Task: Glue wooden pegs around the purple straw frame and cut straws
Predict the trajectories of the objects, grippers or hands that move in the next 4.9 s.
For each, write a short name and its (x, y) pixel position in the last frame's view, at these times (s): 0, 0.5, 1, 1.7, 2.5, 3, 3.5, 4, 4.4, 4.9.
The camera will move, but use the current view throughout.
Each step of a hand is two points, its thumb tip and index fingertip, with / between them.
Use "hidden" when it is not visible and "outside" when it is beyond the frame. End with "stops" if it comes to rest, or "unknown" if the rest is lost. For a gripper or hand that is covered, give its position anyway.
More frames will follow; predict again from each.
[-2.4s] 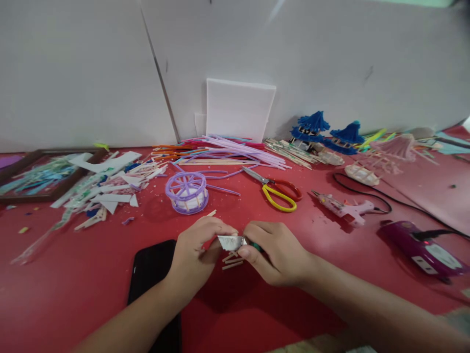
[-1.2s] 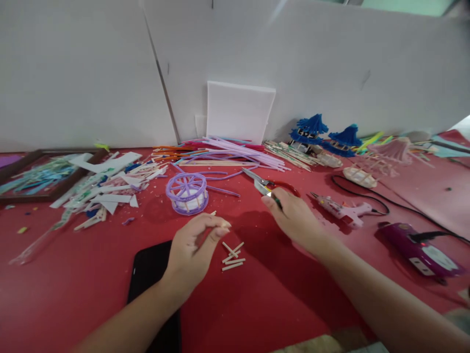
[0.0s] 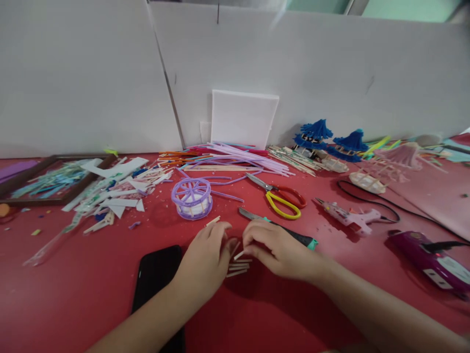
short wooden peg: (239, 255) (241, 233) (237, 257) (241, 234) (234, 237) (234, 238) (234, 239) (223, 228) (222, 225) (216, 224)
left hand: (227, 237)/(232, 232) (213, 224)/(213, 225) (214, 225)/(214, 229) (213, 230)/(215, 234) (228, 237)/(234, 242) (231, 240)/(235, 244) (233, 241)/(236, 245) (226, 221)/(225, 222) (225, 218)/(224, 218) (217, 216)/(218, 215)
right hand: (245, 248)/(247, 256) (247, 235)/(242, 237) (246, 259)/(238, 263) (246, 237)/(241, 239) (240, 238)/(233, 243) (239, 238)/(233, 244) (237, 239)/(234, 247) (244, 258)/(237, 247) (262, 247)/(260, 255) (246, 236)/(239, 243)

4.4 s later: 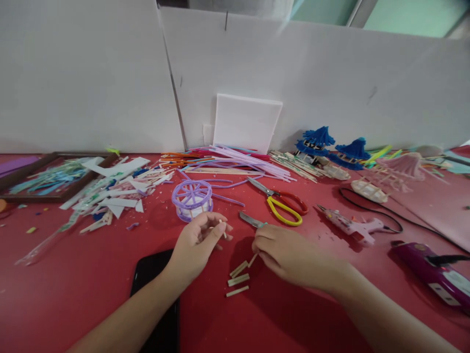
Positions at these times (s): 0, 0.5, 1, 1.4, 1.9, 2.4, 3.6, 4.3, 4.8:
black and green utility knife: (281, 236) (281, 236) (281, 236) (281, 236) (281, 236) (269, 224) (259, 257) (262, 261) (264, 259)
short wooden peg: (223, 229) (216, 228) (217, 226) (218, 227) (220, 223) (223, 229) (235, 241) (238, 247) (237, 246)
left hand: (226, 222)/(225, 223) (218, 220)/(219, 219) (217, 219)/(219, 220) (218, 220)/(220, 220) (223, 224)/(223, 220) (222, 226)/(230, 229) (220, 250)/(241, 248) (234, 247)/(239, 262) (235, 244)/(241, 259)
right hand: (262, 254)/(260, 262) (247, 242)/(239, 249) (239, 295)/(235, 272) (238, 292)/(229, 274) (250, 250)/(246, 238) (262, 226)/(256, 210) (240, 258)/(250, 262) (242, 266)/(259, 270) (244, 262)/(261, 266)

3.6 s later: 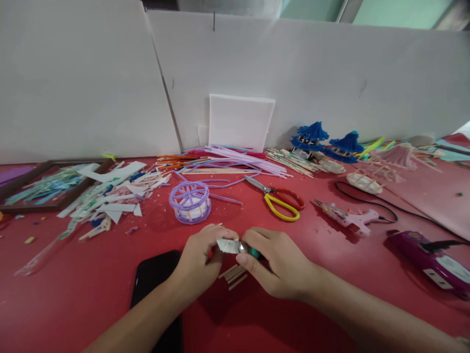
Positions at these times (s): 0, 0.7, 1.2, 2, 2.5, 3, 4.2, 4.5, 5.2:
black and green utility knife: (257, 254) (260, 258) (261, 256) (257, 260) (258, 260) (261, 260) (263, 264) (274, 240) (271, 244)
short wooden peg: (234, 240) (235, 246) (235, 245) (235, 246) (235, 247) (234, 247) (240, 248) (234, 240) (223, 227)
left hand: (219, 250)/(239, 247) (231, 245)/(238, 260) (233, 243)/(239, 257) (227, 246)/(236, 259) (228, 247)/(237, 261) (234, 249)/(237, 266) (240, 249)/(238, 267) (235, 242)/(238, 242) (227, 233)/(230, 223)
right hand: (239, 256)/(248, 259) (240, 263)/(257, 267) (242, 259)/(259, 263) (236, 266)/(251, 268) (239, 264)/(252, 266) (242, 257)/(256, 262) (253, 254)/(247, 255) (261, 234)/(261, 237) (249, 245)/(245, 229)

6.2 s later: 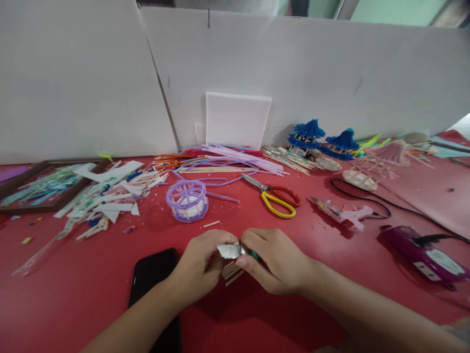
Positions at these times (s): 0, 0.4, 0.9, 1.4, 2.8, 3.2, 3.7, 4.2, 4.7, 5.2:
black and green utility knife: (256, 255) (255, 255) (255, 255) (256, 256) (262, 244) (255, 257) (274, 225) (280, 230) stops
short wooden peg: (234, 243) (234, 243) (234, 242) (233, 243) (228, 244) (232, 241) (211, 221) hidden hidden hidden
short wooden peg: (211, 225) (211, 225) (211, 225) (211, 225) (211, 225) (211, 225) (211, 225) (221, 235) (234, 241) (236, 230)
left hand: (222, 253)/(235, 257) (222, 252)/(236, 252) (219, 252)/(235, 249) (220, 254)/(236, 252) (226, 240)/(231, 250) (228, 243)/(235, 246) (210, 220)/(211, 225) (213, 233)/(214, 236) (224, 255)/(234, 255) (216, 226)/(224, 221)
right hand: (237, 259)/(246, 261) (238, 258)/(247, 261) (237, 257)/(245, 258) (235, 258)/(245, 260) (244, 245)/(255, 251) (235, 257)/(246, 259) (250, 217)/(243, 207) (245, 223)/(241, 211) (230, 241)/(234, 241) (239, 226)/(237, 224)

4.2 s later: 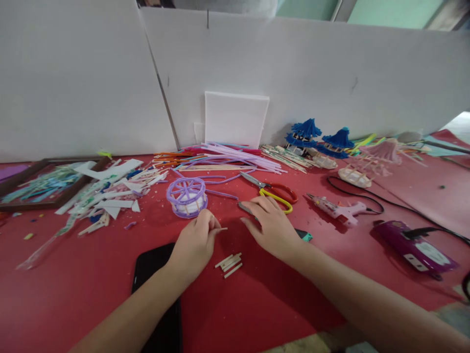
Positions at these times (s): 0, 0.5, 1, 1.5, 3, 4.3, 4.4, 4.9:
black and green utility knife: (276, 223) (276, 223) (276, 223) (276, 223) (276, 223) (246, 243) stops
short wooden peg: (220, 229) (232, 234) (234, 224) (228, 230) hidden hidden hidden hidden
left hand: (212, 229)/(213, 231) (223, 249)/(232, 249) (216, 222)/(223, 217) (216, 234)/(226, 233) (217, 214)/(217, 218) (221, 245)/(230, 247) (221, 245)/(229, 245) (217, 242)/(228, 242)
right hand: (243, 219)/(239, 207) (229, 234)/(233, 235) (237, 221)/(235, 219) (233, 235)/(226, 229) (232, 253)/(227, 252) (230, 249)/(239, 250) stops

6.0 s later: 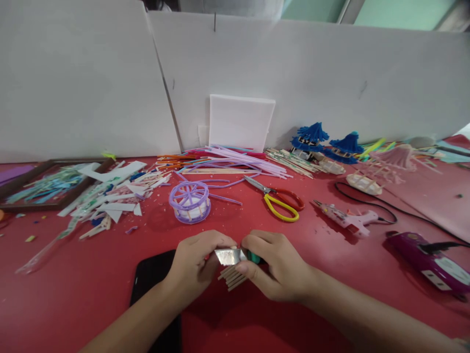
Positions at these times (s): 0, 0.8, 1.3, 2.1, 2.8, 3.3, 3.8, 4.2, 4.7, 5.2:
black and green utility knife: (255, 258) (293, 204) (290, 211) stops
purple straw frame: (190, 202) (190, 202) (190, 202) (190, 202) (190, 202) (184, 202) (199, 168) (220, 168) stops
bunch of short wooden pegs: (233, 277) (233, 277) (233, 277) (224, 274) (188, 230) (188, 243) (188, 238) (177, 226) hidden hidden
left hand: (225, 248)/(235, 253) (230, 258)/(237, 274) (222, 230)/(226, 229) (205, 223)/(207, 219) (194, 221)/(193, 219) (199, 223)/(198, 224) (205, 221)/(197, 230) (188, 213)/(182, 226) (247, 315)/(247, 344) (193, 217)/(197, 229)
right hand: (237, 265)/(251, 267) (275, 200)/(283, 215) (282, 210)/(281, 200) (225, 273)/(224, 270) (190, 242)/(193, 234) (189, 205)/(190, 202) (211, 173)/(207, 176) (245, 231)/(245, 213) (176, 214)/(195, 196) (223, 245)/(247, 259)

